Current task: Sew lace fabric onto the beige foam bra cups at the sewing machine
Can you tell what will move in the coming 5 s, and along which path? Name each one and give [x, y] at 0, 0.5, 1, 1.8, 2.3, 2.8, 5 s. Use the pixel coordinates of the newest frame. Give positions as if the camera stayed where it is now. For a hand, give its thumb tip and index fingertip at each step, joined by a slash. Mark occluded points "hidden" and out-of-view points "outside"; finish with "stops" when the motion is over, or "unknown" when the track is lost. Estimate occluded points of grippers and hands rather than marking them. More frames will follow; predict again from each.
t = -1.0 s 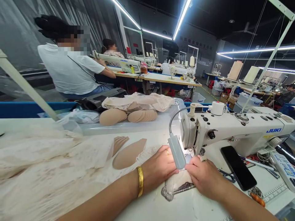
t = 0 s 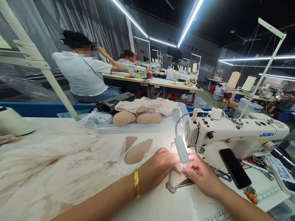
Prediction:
lace-covered beige bra cup: [180, 171] [173, 204] [178, 212] [183, 201] [185, 197] [185, 202] [184, 181]
left hand: [171, 166]/[179, 172] [169, 197]/[174, 186] [170, 194]/[175, 175] [180, 186]/[184, 178] [184, 182]/[191, 182] outside unknown
right hand: [186, 170]/[184, 166] outside/[177, 206] [188, 202]/[191, 173] [190, 192]/[196, 168] [188, 196]/[196, 167] [188, 192]/[185, 196] [199, 168]/[191, 173]

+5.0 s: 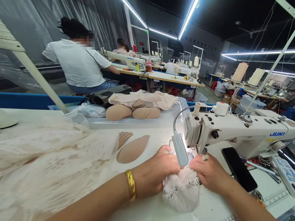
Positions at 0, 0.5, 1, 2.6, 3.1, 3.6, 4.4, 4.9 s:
lace-covered beige bra cup: [183, 183] [183, 178] [181, 174] [185, 167] stops
right hand: [200, 168]/[191, 174] [202, 161]/[198, 167] [194, 173]/[189, 171] [194, 162]/[190, 162] [199, 158]/[195, 161] [199, 158]/[196, 162] [199, 159]/[197, 164] [199, 160]/[193, 160]

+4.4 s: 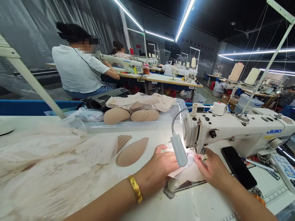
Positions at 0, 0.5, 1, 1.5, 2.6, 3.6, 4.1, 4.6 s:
lace-covered beige bra cup: [185, 167] [185, 166] [184, 166] [183, 161] [172, 147] stops
cream lace fabric piece: hidden hidden hidden hidden [168, 199] outside [162, 210] [159, 210]
right hand: [199, 159]/[197, 164] [198, 160]/[193, 160] [193, 173]/[189, 179] [194, 166]/[190, 170] [181, 182]/[178, 174] [175, 198]/[181, 206] [173, 174]/[179, 179] [172, 176]/[179, 183]

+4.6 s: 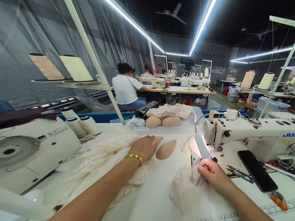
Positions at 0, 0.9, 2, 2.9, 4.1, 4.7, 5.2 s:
cream lace fabric piece: [188, 189] [188, 187] [186, 176] [198, 170] [201, 169] [201, 166] [189, 179]
beige foam cup piece: [158, 141] [163, 141] [187, 171] [199, 167] [202, 165] [201, 163] [191, 182]
left hand: [158, 144]/[154, 142] [169, 130]/[169, 134] [179, 181]/[178, 187] [192, 170]/[200, 174] [201, 161]/[204, 164] [193, 156]/[198, 159] unknown
right hand: [196, 166]/[201, 173] [196, 163]/[199, 170] [200, 172]/[199, 178] [211, 170]/[204, 177] [211, 165]/[206, 166] [210, 165]/[206, 168] [192, 193]/[194, 171]

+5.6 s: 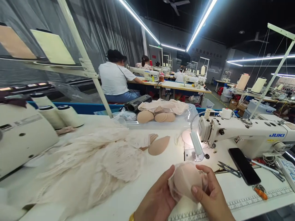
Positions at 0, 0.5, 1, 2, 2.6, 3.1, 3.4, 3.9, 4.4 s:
cream lace fabric piece: [185, 180] [184, 182] [186, 182] [194, 178] [196, 177] [198, 171] [196, 169] [198, 163] [198, 161]
beige foam cup piece: [186, 180] [185, 183] [187, 182] [196, 168] [196, 167] [197, 165] [196, 164] [198, 162] [198, 160]
left hand: [177, 166]/[182, 167] [181, 163]/[183, 166] [184, 162]/[187, 166] [188, 179]/[186, 185] [188, 174]/[187, 181] [184, 165]/[187, 170] [183, 164]/[185, 169] [191, 156]/[193, 163] unknown
right hand: [194, 185]/[195, 166] [192, 192]/[192, 173] [194, 187]/[194, 169] [205, 162]/[199, 168] [205, 161]/[200, 166] [204, 162]/[199, 166] [202, 171]/[199, 176] [208, 161]/[202, 163] [208, 159]/[203, 157]

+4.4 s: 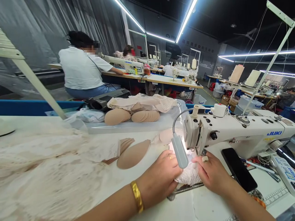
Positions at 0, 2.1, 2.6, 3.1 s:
right hand: [200, 167]/[193, 165] [200, 163]/[191, 163] [199, 175]/[195, 183] [197, 171]/[188, 172]

